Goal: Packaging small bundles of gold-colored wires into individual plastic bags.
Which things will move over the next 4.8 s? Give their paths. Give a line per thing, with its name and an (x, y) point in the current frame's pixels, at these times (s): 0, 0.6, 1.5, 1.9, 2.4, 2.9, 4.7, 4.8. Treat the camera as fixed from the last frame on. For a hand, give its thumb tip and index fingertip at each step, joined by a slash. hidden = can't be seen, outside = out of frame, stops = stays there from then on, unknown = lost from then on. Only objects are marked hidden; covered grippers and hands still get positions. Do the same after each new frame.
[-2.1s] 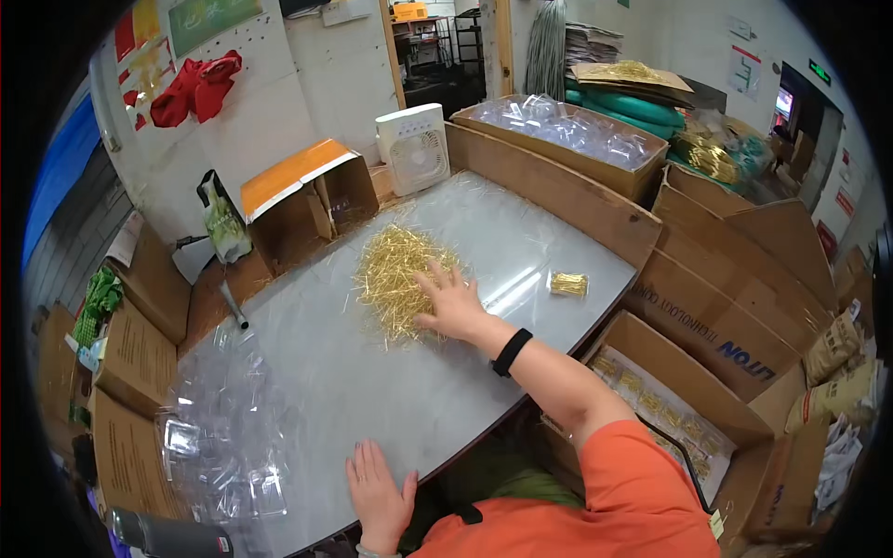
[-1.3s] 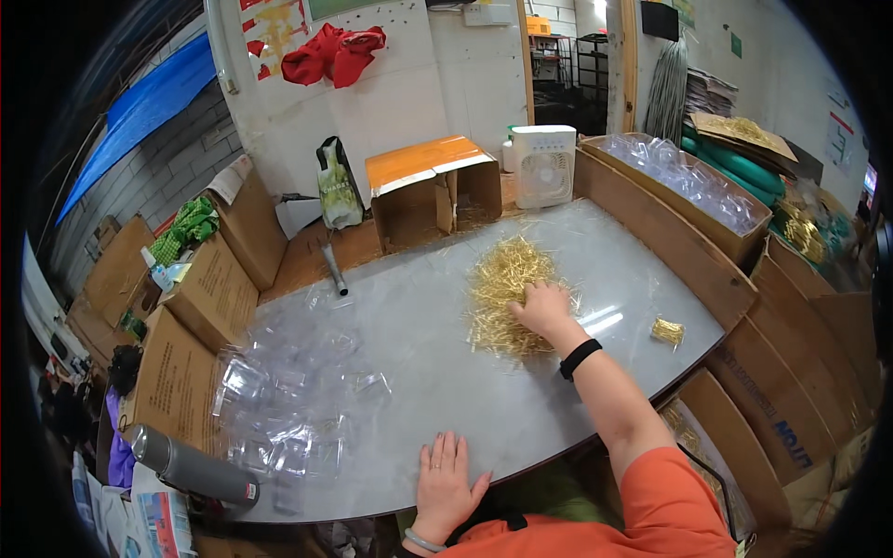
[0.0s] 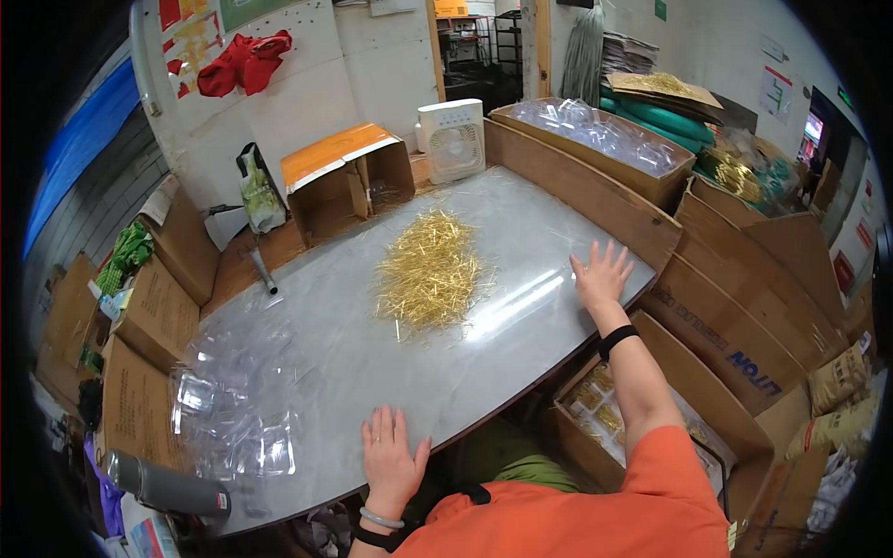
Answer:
large tangled clump of gold wires: (430, 271) (429, 270) (461, 258) (444, 281) (406, 304) (373, 317) (325, 230) (318, 231)
left hand: (427, 442)/(397, 414) (404, 305)/(382, 287) (466, 319)/(459, 303) (429, 348)/(424, 339) (412, 385)/(403, 385) (417, 388)/(412, 378) (289, 258)/(286, 252) (282, 255)/(278, 247)
right hand: (576, 260)/(597, 242) (455, 228)/(463, 238) (481, 218)/(481, 221) (477, 241)/(477, 247) (418, 265)/(423, 269) (351, 285)/(356, 273) (381, 200)/(358, 164) (378, 201)/(357, 161)

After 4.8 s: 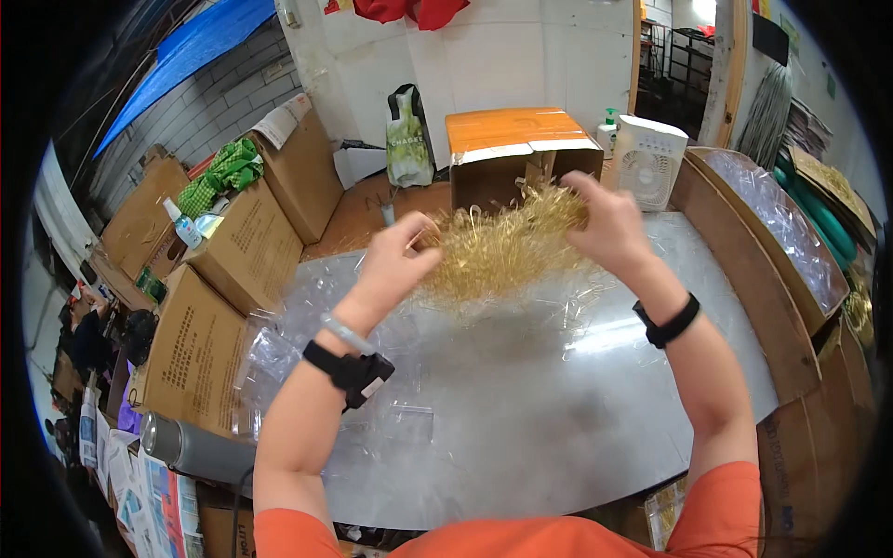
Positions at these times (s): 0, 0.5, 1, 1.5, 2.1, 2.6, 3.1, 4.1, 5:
large tangled clump of gold wires: (500, 247) (495, 247) (502, 260) (503, 307) (482, 324) (483, 290) (484, 298) (509, 213) (493, 214)
left hand: (438, 254)/(435, 241) (434, 255)/(429, 241) (409, 274)/(409, 255) (401, 326)/(399, 312) (391, 319)/(391, 304) (391, 293)/(394, 278) (403, 277)/(405, 256) (380, 234)/(382, 219) (385, 193)/(384, 176)
right hand: (577, 230)/(569, 171) (581, 207)/(556, 160) (620, 235)/(601, 190) (612, 276)/(598, 238) (603, 305)/(588, 262) (624, 260)/(600, 223) (628, 257)/(612, 210) (604, 223)/(585, 193) (602, 186)/(598, 155)

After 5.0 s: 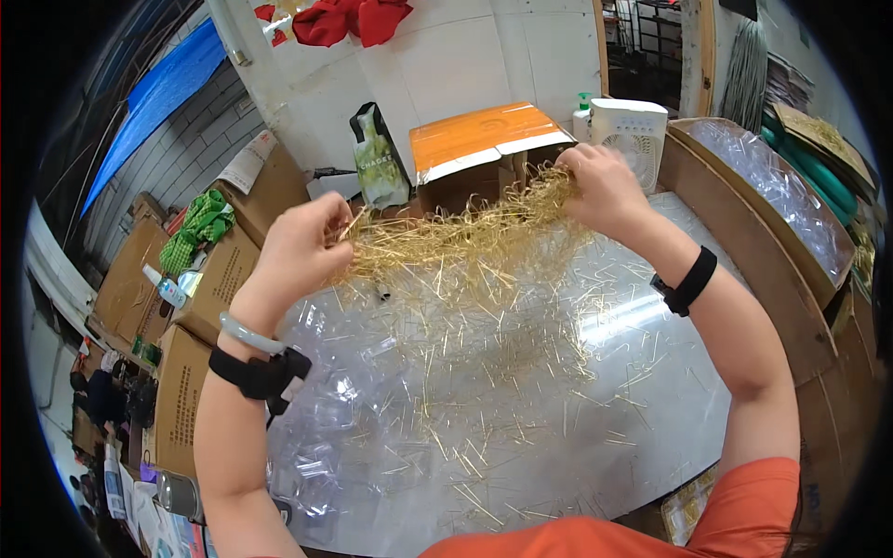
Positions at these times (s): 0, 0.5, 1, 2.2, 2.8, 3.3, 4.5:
large tangled clump of gold wires: (453, 240) (464, 202) (500, 202) (602, 175) (634, 188) (644, 150) (577, 130)
left hand: (335, 239)/(331, 221) (344, 186)/(339, 163) (387, 156)/(386, 131) (542, 120)/(526, 105) (589, 163)/(572, 149) (599, 87)/(577, 82) (480, 88)/(465, 82)
right hand: (574, 185)/(565, 151) (582, 174)/(571, 143) (620, 160)/(610, 131) (682, 183)/(682, 153) (710, 204)/(706, 194) (718, 197)/(716, 178) (680, 107)/(675, 93)

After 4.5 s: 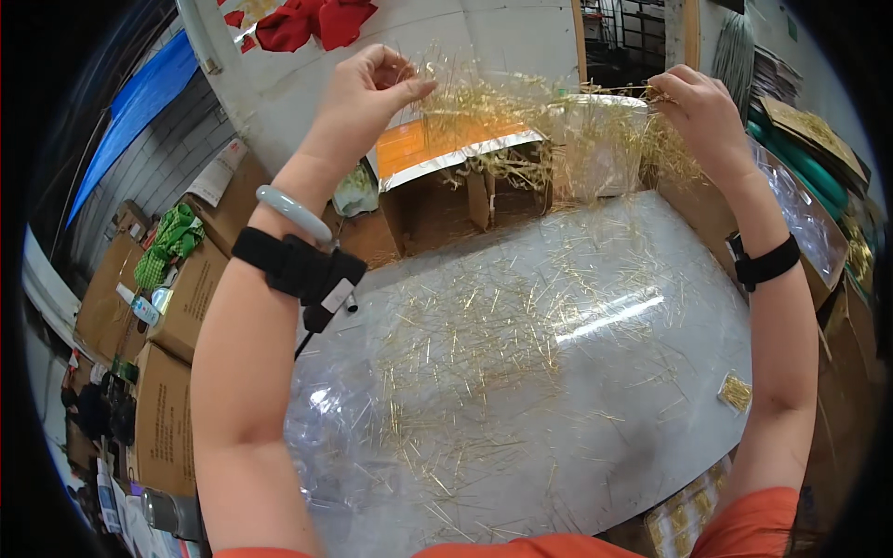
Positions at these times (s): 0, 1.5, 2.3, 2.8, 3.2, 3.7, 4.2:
large tangled clump of gold wires: (544, 128) (453, 131) stops
left hand: (431, 88)/(416, 83) (370, 161)/(408, 215) (382, 522)/(362, 482) (474, 549)/(416, 515) (510, 539)/(458, 497) (505, 540)/(460, 501) (473, 550)/(426, 508)
right hand: (659, 99)/(653, 84) (591, 161)/(544, 196) (665, 479)/(690, 433) (565, 519)/(614, 477) (526, 510)/(534, 476) (604, 529)/(592, 512) (545, 513)/(578, 452)

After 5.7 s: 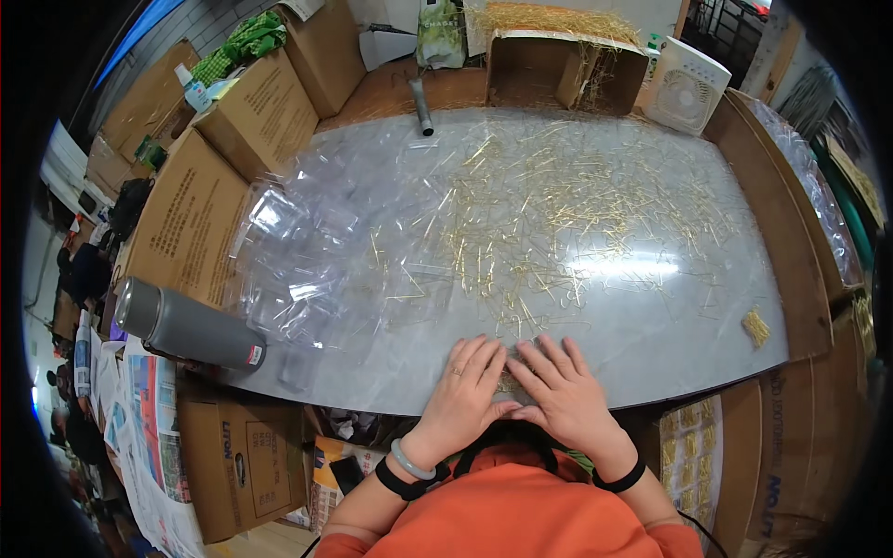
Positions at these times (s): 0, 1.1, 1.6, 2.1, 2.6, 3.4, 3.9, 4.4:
small bunch of gold wires: (508, 381) (528, 383) (545, 383) (536, 382) (554, 374) (528, 378) (521, 372) (497, 376)
left hand: (511, 401)/(504, 352) (539, 409)/(524, 345) (542, 404)/(536, 348) (535, 401)/(529, 343) (540, 407)/(541, 349) (518, 406)/(512, 336) (494, 399)/(497, 354) (489, 399)/(491, 342)
right hand: (526, 400)/(521, 362) (530, 393)/(534, 351) (550, 420)/(559, 355) (556, 401)/(545, 360) (581, 386)/(581, 353) (545, 401)/(551, 359) (547, 375)/(545, 348) (509, 388)/(514, 354)

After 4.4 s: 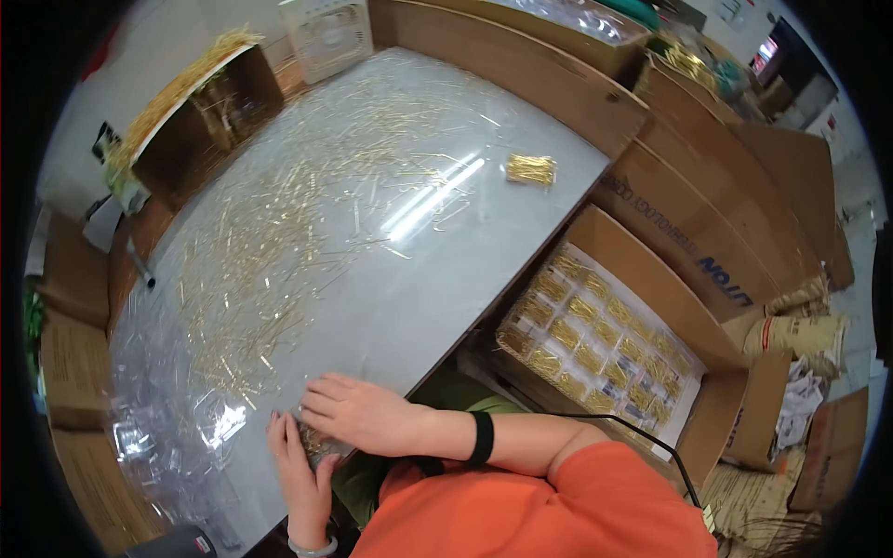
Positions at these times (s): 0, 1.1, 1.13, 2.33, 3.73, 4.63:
right hand: (329, 440)/(306, 413) (329, 467)/(299, 423) (340, 466)/(310, 426) (522, 332)/(522, 330) (524, 328)/(517, 329) (587, 279)/(590, 278)

